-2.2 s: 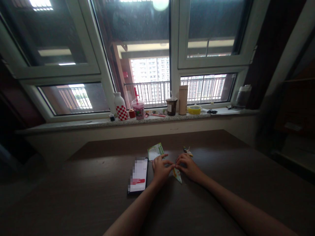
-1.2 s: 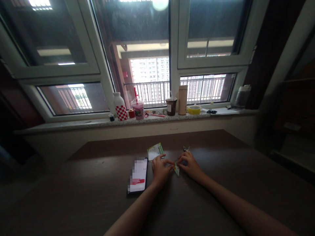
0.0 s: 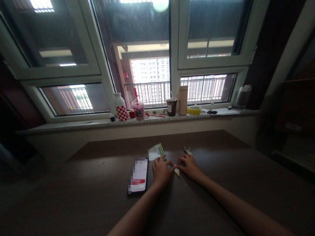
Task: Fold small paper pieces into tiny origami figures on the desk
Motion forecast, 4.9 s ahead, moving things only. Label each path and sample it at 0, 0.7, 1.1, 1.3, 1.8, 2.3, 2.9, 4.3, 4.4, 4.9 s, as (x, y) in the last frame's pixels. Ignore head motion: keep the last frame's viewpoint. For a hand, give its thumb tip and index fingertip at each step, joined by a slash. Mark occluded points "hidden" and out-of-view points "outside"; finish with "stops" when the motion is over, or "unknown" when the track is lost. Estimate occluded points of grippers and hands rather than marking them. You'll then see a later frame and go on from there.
left hand: (175, 166)/(174, 166) (172, 168)/(173, 166) (174, 168)/(173, 167) (175, 170)/(174, 167) (180, 178)/(175, 166) (174, 172)/(174, 166) (173, 169)/(174, 166) (175, 171)/(174, 167) (174, 171)/(173, 164) (173, 167)/(173, 167)
right hand: (176, 166)/(178, 165) (177, 167)/(176, 165) (178, 169)/(176, 166) (178, 169)/(176, 166) (178, 169)/(176, 166) (178, 176)/(176, 166) (181, 177)/(177, 167) (178, 165)/(180, 168) stops

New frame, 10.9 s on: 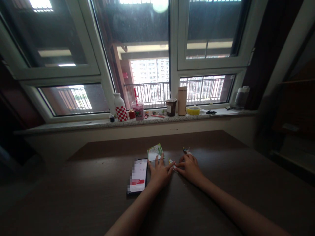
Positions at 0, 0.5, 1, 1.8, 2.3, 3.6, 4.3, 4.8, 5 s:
left hand: (173, 167)/(174, 162) (174, 167)/(173, 160) (174, 167)/(171, 159) (174, 167)/(170, 157) (173, 167)/(168, 155) (165, 161)/(166, 160) (170, 164)/(169, 164) (171, 167)/(171, 164) (172, 167)/(173, 165)

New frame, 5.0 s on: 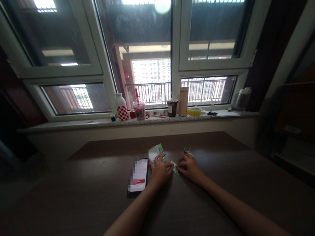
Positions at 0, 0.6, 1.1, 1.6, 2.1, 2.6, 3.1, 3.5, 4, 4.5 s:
left hand: (173, 168)/(174, 165) (173, 169)/(173, 161) (175, 168)/(171, 160) (175, 168)/(171, 158) (173, 168)/(173, 164) stops

